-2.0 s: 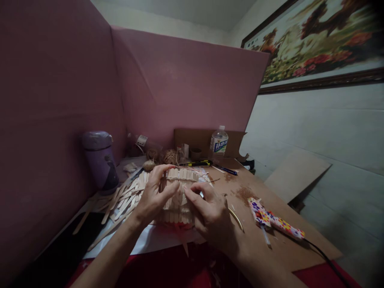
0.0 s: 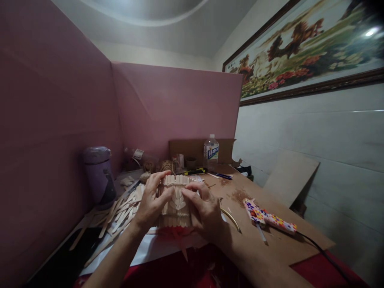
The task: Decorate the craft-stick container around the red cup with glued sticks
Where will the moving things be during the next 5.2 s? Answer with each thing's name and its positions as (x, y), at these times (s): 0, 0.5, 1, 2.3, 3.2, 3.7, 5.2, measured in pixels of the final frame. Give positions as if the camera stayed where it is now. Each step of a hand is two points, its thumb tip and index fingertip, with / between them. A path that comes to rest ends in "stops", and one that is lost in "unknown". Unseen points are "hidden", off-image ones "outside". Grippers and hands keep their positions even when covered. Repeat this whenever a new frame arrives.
craft-stick container around red cup: (177, 202) (177, 203) (177, 203) (178, 204) (175, 198) (167, 192) (167, 192)
gold-handled scissors: (227, 215) (227, 215) (227, 215) (227, 215) (227, 215) (227, 215) (207, 230)
small cut craft-stick piece: hidden hidden hidden hidden (191, 186) (188, 192) (189, 199)
left hand: (171, 186)/(171, 173) (172, 186)/(172, 173) (172, 187)/(172, 174) (174, 187)/(172, 172) (171, 182)/(171, 174) (185, 193)/(187, 195) (193, 195)/(188, 205)
right hand: (190, 201)/(180, 191) (190, 202)/(179, 194) (190, 200)/(180, 189) (190, 195)/(183, 194) (189, 184)/(192, 187) (192, 188)/(192, 195) (215, 243)/(200, 252)

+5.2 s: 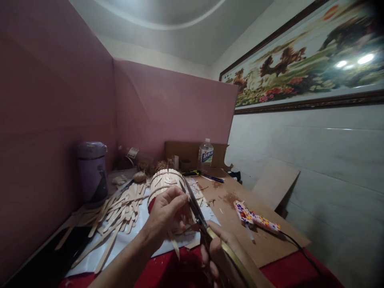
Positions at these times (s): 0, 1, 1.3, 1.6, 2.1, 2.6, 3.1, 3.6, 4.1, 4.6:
gold-handled scissors: (204, 227) (201, 226) (201, 227) (202, 226) (203, 227) (202, 227) (208, 229) (206, 232) (207, 234) (219, 210)
small cut craft-stick piece: (187, 198) (187, 198) (187, 199) (187, 199) (187, 199) (188, 200) (191, 202) (190, 205) (191, 205) (194, 206)
left hand: (191, 194)/(185, 203) (191, 196)/(186, 205) (189, 196)/(185, 206) (190, 197)/(185, 207) (191, 197)/(185, 207) (192, 198)/(186, 208) (194, 200)/(188, 210) (194, 202)/(188, 211) (194, 203)/(188, 212) (195, 202)/(191, 210)
right hand: (213, 236)/(195, 248) (207, 242)/(190, 240) (208, 242)/(188, 239) (211, 238)/(189, 241) (209, 240)/(192, 246) (202, 243)/(191, 244) (220, 242)/(194, 244) (216, 249)/(193, 245) (205, 254)/(191, 245) (209, 219)/(215, 215)

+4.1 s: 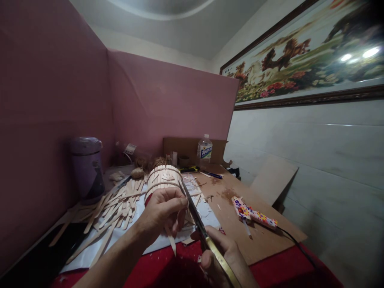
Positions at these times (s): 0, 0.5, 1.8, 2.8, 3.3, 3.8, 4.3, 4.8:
craft-stick container around red cup: (163, 186) (163, 186) (168, 188) (169, 188) (170, 189) (169, 192) stops
gold-handled scissors: (203, 231) (216, 207) (201, 199) stops
small cut craft-stick piece: (187, 202) (190, 203) (181, 170) hidden hidden hidden hidden hidden
left hand: (190, 199)/(184, 209) (192, 198)/(187, 207) (166, 182)/(168, 172) (168, 182)/(162, 171) (170, 184)/(164, 174) (168, 179)/(163, 177) (166, 179)/(162, 178) (164, 180)/(149, 170)
right hand: (200, 252)/(187, 242) (206, 216)/(212, 211) (180, 168)/(183, 174) (176, 171)/(177, 171) (175, 172)/(178, 173) (175, 175)/(177, 177) (175, 177)/(176, 178) (174, 177)/(172, 178)

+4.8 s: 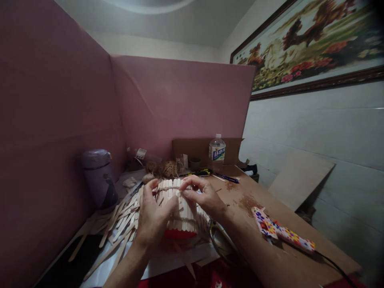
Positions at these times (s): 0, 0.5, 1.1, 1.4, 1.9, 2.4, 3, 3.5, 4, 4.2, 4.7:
floral-patterned hot glue gun: (277, 230) (277, 230) (277, 230) (277, 230) (277, 230) (277, 230) (277, 230) (277, 230) (277, 230) (278, 229) (281, 197)
left hand: (173, 194)/(158, 181) (174, 196)/(164, 183) (176, 197)/(166, 182) (175, 198)/(165, 183) (171, 197)/(167, 183) (175, 198)/(166, 184) (176, 198)/(168, 183) stops
right hand: (184, 191)/(182, 192) (182, 194)/(183, 196) (182, 194)/(185, 196) (185, 193)/(184, 190) (182, 198)/(186, 190) (182, 194)/(185, 196) (187, 191)/(191, 192) (219, 193)/(220, 196) (245, 194)/(241, 193) (279, 229)/(265, 210) (281, 202)/(274, 206)

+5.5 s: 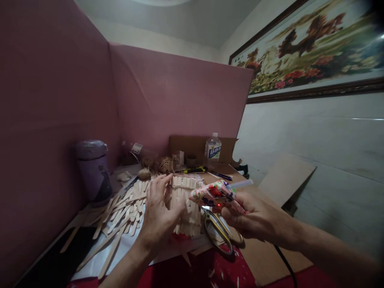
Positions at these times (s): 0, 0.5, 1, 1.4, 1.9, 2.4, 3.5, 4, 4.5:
right hand: (220, 216)/(231, 219) (217, 214)/(231, 222) (218, 213)/(232, 224) (217, 215)/(231, 224) (216, 215)/(234, 223) (217, 213)/(237, 226) (218, 211)/(241, 227) (215, 213)/(237, 234) (217, 212)/(238, 228)

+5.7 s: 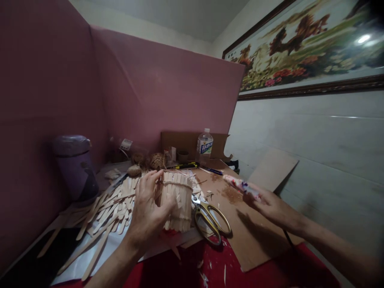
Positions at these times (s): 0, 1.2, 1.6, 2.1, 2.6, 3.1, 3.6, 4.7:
floral-patterned hot glue gun: (244, 188) (246, 212) stops
small cut craft-stick piece: (209, 193) (208, 192) (207, 171) (190, 177) (179, 188) (177, 191) (177, 195) hidden
right hand: (241, 196)/(242, 198) (204, 189)/(205, 185) (211, 173)/(209, 174) (195, 178)/(192, 177) (185, 187)/(179, 189) (192, 188)/(177, 191) (191, 192)/(181, 195) (188, 190)/(183, 194)

